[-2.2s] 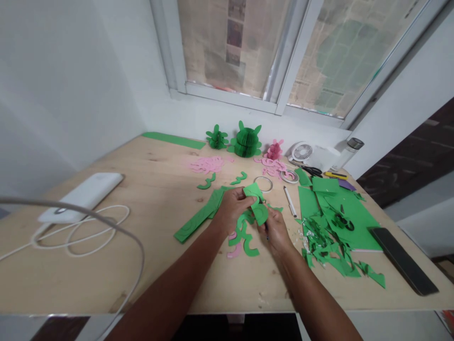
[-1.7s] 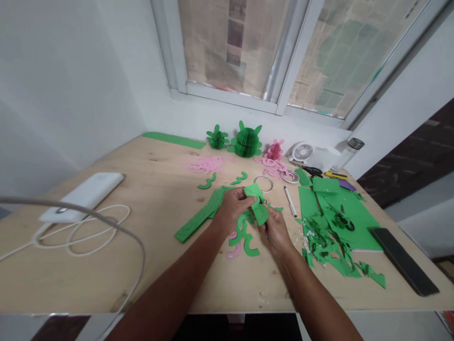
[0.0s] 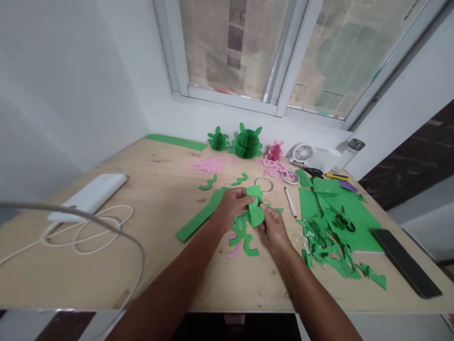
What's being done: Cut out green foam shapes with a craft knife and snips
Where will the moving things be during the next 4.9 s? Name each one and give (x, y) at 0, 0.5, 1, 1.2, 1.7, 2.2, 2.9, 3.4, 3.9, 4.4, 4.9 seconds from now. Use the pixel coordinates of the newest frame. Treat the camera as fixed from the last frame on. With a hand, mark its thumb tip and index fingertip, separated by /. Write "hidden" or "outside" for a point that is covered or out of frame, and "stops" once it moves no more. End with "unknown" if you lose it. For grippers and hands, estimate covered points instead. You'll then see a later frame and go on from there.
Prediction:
green foam shape piece: (255, 206) (255, 205) (253, 206) (251, 207) (247, 209) (245, 212) (244, 213) (244, 213) (246, 212) (249, 211) (251, 211)
small black thread snips: hidden (261, 208) (259, 208) (258, 209) (255, 210) (254, 211) (254, 213) (253, 214) (254, 214) hidden hidden
right hand: (262, 203)/(263, 224) (262, 203)/(263, 222) (262, 202)/(261, 223) (260, 203)/(260, 223) (257, 204)/(256, 222) (256, 206)/(254, 223) (255, 206)/(251, 222) (255, 206)/(252, 223) (256, 205)/(258, 228) stops

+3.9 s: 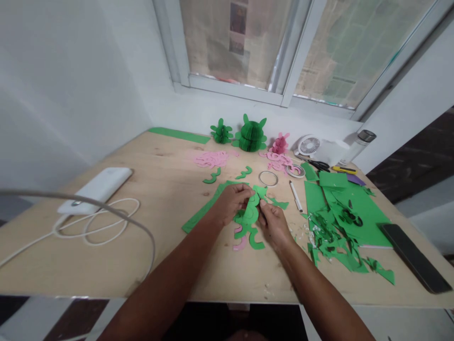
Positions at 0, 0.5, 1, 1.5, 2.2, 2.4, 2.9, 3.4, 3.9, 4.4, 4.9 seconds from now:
green foam shape piece: (252, 207) (255, 205) (257, 205) (266, 206) (266, 206) (266, 207) (264, 207) (264, 207) (262, 208) (258, 210) (256, 213)
right hand: (262, 199)/(264, 222) (263, 199)/(265, 220) (264, 199)/(266, 220) (259, 201)/(255, 207) (258, 203)/(255, 211) (258, 202)/(256, 211) (256, 205)/(255, 213) (255, 205)/(254, 211) (258, 203)/(255, 210) (260, 201)/(261, 221) (259, 201)/(264, 223)

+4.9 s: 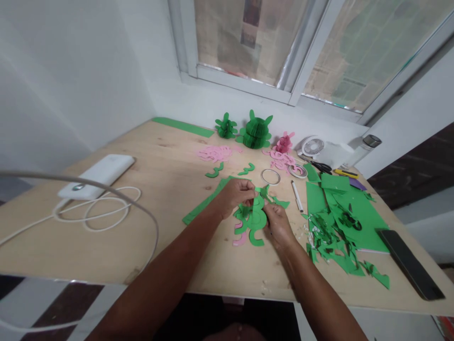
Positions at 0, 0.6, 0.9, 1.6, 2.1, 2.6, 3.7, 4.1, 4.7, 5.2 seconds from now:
green foam shape piece: (258, 210) (255, 212) (254, 213) (253, 215) (252, 215) (253, 213) (249, 216) stops

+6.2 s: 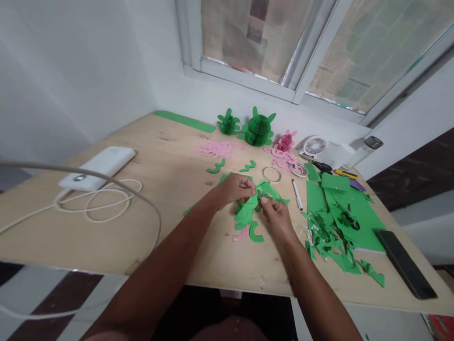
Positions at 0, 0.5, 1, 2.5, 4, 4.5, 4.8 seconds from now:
green foam shape piece: (247, 210) (243, 203) (244, 206) (248, 206) (265, 195) (267, 197) (269, 193)
small black thread snips: (260, 202) (262, 202) (264, 204) (271, 198) (285, 197) stops
left hand: (255, 195)/(253, 195) (253, 190)/(254, 188) (258, 196)/(260, 192) (260, 191)/(260, 186) (258, 181)/(252, 186) (268, 194)/(259, 196) (266, 192)/(258, 194)
right hand: (261, 198)/(262, 214) (263, 195)/(256, 210) (265, 195)/(257, 209) (271, 192)/(263, 204) (273, 195)/(276, 202) (275, 194)/(275, 199) (277, 192)/(275, 199)

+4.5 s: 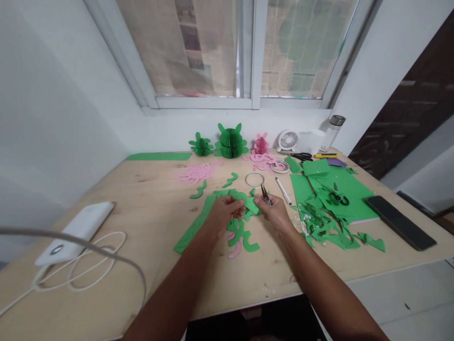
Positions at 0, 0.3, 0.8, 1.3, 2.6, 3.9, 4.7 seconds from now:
green foam shape piece: (248, 203) (249, 199) (247, 198) (247, 198) (235, 191) (237, 190) (240, 195)
small black thread snips: (265, 196) (266, 194) (264, 195) (264, 195) (248, 211) (256, 200) (262, 198)
left hand: (247, 200)/(241, 205) (245, 199)/(240, 203) (240, 194)/(238, 200) (243, 198)/(240, 202) (237, 192)/(235, 197) (239, 195)/(234, 200) (245, 198)/(242, 203)
right hand: (253, 198)/(258, 203) (255, 196)/(258, 202) (253, 199)/(258, 203) (252, 198)/(258, 201) (244, 199)/(240, 210) (246, 201)/(247, 205) (250, 199)/(254, 204)

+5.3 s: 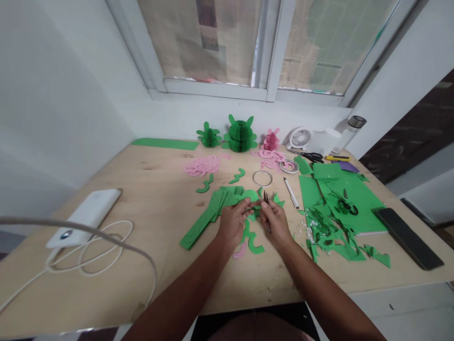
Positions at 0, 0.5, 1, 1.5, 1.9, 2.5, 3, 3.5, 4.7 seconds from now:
left hand: (252, 199)/(249, 202) (252, 191)/(250, 195) (259, 193)/(258, 198) (258, 194)/(256, 199) (258, 194)/(256, 199) (259, 195)/(256, 200) (258, 194)/(256, 199) (258, 195)/(255, 200) (258, 197)/(254, 203)
right hand: (262, 202)/(258, 207) (262, 202)/(256, 214) (264, 199)/(261, 214) (262, 200)/(261, 215) (262, 200)/(261, 215) (262, 199)/(263, 216) (262, 199)/(263, 215) (262, 200)/(263, 216) (261, 199)/(256, 213)

